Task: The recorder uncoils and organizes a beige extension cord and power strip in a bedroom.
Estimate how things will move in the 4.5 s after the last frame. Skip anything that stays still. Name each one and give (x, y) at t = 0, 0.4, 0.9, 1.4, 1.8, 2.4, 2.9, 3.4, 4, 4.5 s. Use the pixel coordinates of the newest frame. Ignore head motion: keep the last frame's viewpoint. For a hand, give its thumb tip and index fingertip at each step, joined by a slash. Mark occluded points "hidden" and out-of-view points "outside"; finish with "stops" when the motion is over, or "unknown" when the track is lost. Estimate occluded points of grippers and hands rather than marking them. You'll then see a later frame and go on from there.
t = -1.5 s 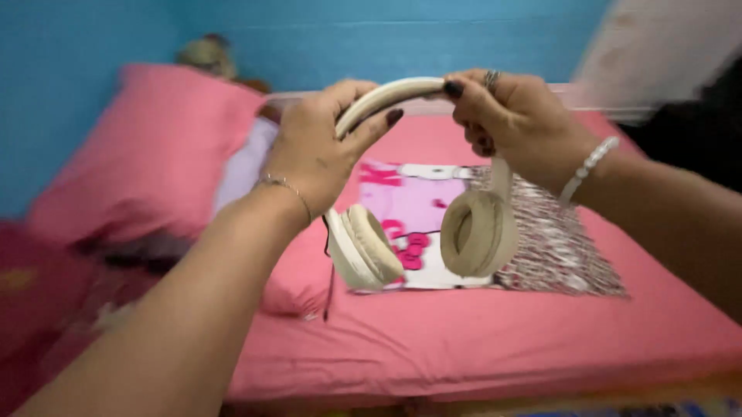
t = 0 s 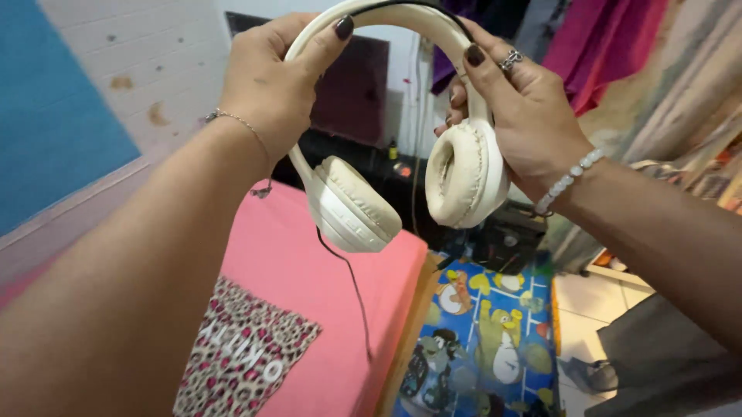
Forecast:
cream over-ear headphones: (397, 156) (428, 83) outside outside outside outside outside outside (435, 22) (439, 44)
thin black audio cable: (342, 257) (366, 188) (474, 56) outside outside outside outside outside outside outside
left hand: (341, 26)/(347, 37) outside outside outside outside outside outside outside outside outside
right hand: (469, 59)/(453, 25) outside outside outside outside outside outside outside outside outside/(465, 0)

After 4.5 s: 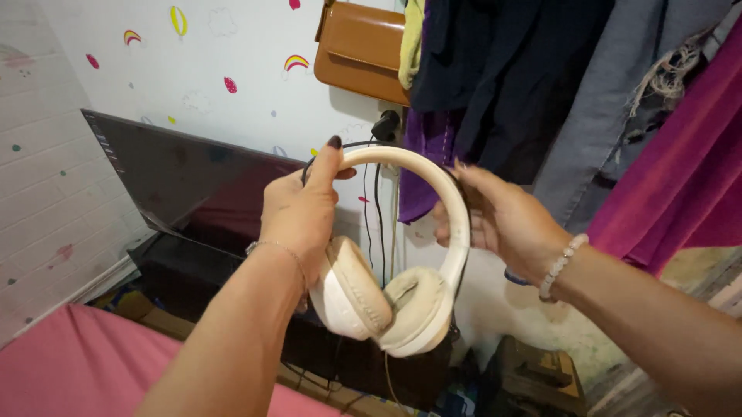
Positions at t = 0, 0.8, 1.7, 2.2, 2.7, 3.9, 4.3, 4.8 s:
cream over-ear headphones: (388, 261) (411, 193) (387, 187) (392, 141) (393, 132) (402, 26) (373, 46) (370, 61)
thin black audio cable: (365, 142) (455, 273) (397, 6) (344, 128) (343, 135) (349, 140) (342, 132) (335, 147)
left hand: (332, 146)/(351, 175) (390, 211)/(362, 169) (342, 115)/(337, 117) (359, 67)/(355, 63) (368, 62)/(360, 64) (350, 9)/(334, 33) (341, 16)/outside (341, 28)/outside
right hand: (464, 164)/(427, 180) (454, 59)/(439, 78) (416, 75)/(407, 40) (398, 84)/(376, 44) (408, 77)/(397, 48) unknown

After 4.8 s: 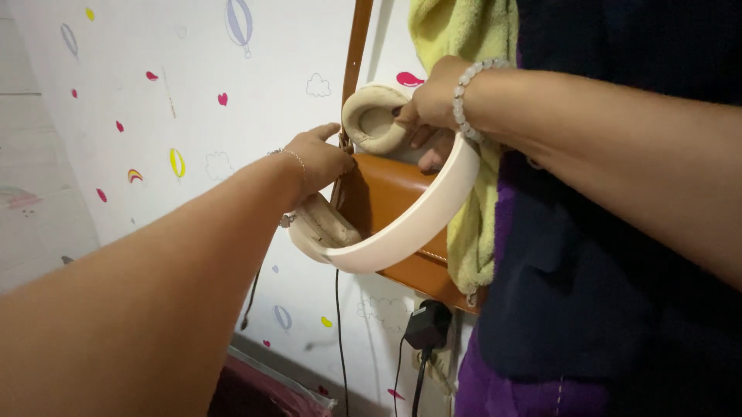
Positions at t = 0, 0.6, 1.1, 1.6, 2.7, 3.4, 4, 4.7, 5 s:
cream over-ear headphones: (388, 197) (393, 186) (382, 174) (396, 202) (402, 237) stops
thin black audio cable: (339, 301) (294, 242) (383, 293) (368, 310) (361, 98) (351, 31) (417, 66) (450, 122) (440, 125)
left hand: (353, 163)/(347, 128) (378, 126)/(371, 135) (414, 112)/(406, 141) (388, 107)/(385, 115) (332, 89)/(348, 72) (275, 99)/(299, 103) (384, 114)/(396, 125) (416, 143)/(426, 146) (414, 136)/(418, 134)
right hand: (397, 116)/(409, 127) (406, 97)/(419, 111) (404, 79)/(410, 91) (422, 140)/(413, 135) (368, 151)/(357, 135) (420, 57)/(411, 60) (452, 95)/(458, 34) (470, 138)/(472, 69) (461, 129)/(456, 118)

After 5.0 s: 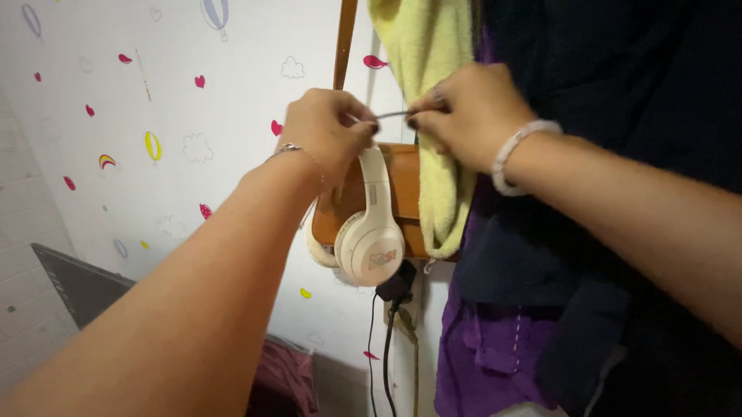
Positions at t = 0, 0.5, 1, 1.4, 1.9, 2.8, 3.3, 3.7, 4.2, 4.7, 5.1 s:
thin black audio cable: (392, 115) (436, 75) (415, 95) (401, 151) (340, 103) (351, 141) (350, 176) (343, 300) stops
left hand: (369, 127)/(373, 125) (327, 143)/(333, 152) (318, 145)/(315, 129) (312, 119)/(294, 71) (254, 163)/(260, 164) (269, 321)/(272, 318) (334, 392)/(336, 390) (367, 397)/(357, 368) outside/(354, 416) outside outside
right hand: (410, 117)/(406, 108) (446, 84)/(459, 105) (407, 84)/(404, 97) (359, 93)/(347, 107) (365, 118)/(378, 133) (369, 187)/(365, 172) (386, 164)/(393, 157) (400, 238)/(375, 196) (428, 394)/(405, 360) outside outside

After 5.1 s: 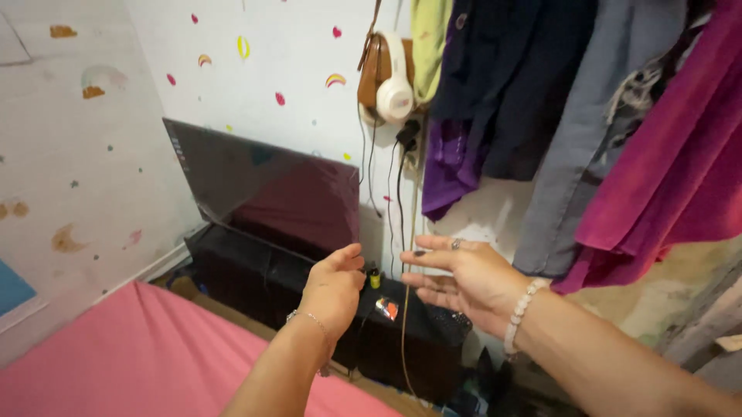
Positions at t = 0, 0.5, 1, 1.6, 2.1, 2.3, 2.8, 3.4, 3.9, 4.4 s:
beige extension cord: (405, 313) (405, 313) (405, 313) (405, 313) (405, 313) (405, 313) (405, 313) (405, 313) (407, 283) (414, 209)
left hand: (359, 279)/(358, 249) (384, 287)/(380, 254) (404, 307)/(392, 271) (319, 381)/(307, 341) (303, 376)/(303, 336) (327, 351)/(331, 319) (396, 244)/(402, 229) (418, 190)/(419, 179) (415, 191)/(413, 180) (413, 190)/(402, 170)
right hand: (428, 254)/(418, 242) (455, 279)/(445, 265) (459, 304)/(451, 279) (339, 386)/(323, 356) (318, 382)/(302, 357) (344, 362)/(331, 338) (406, 238)/(394, 231) (428, 174)/(427, 167) (417, 183)/(417, 168) (411, 178)/(421, 172)

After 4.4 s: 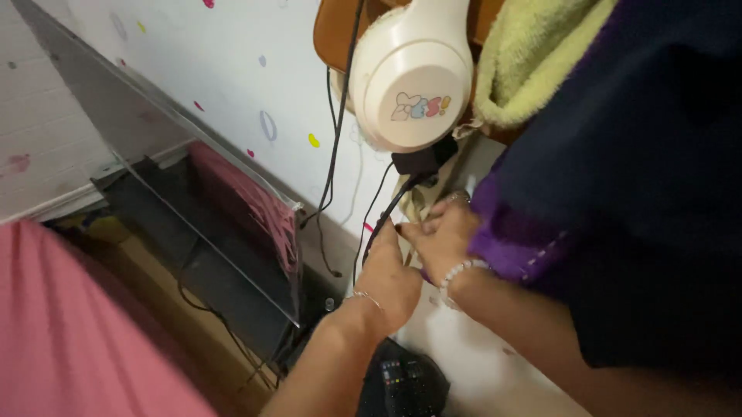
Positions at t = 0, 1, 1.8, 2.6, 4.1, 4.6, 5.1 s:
beige extension cord: (412, 214) (438, 315) (428, 348) (436, 332) outside outside outside
left hand: (400, 267)/(389, 215) (396, 233)/(424, 230) (385, 230)/(414, 231) (385, 237)/(413, 238) (119, 390)/outside unknown
right hand: (407, 224)/(428, 214) (420, 255)/(421, 229) (400, 261)/(403, 243) (398, 288)/(395, 269) outside/(281, 373) outside outside

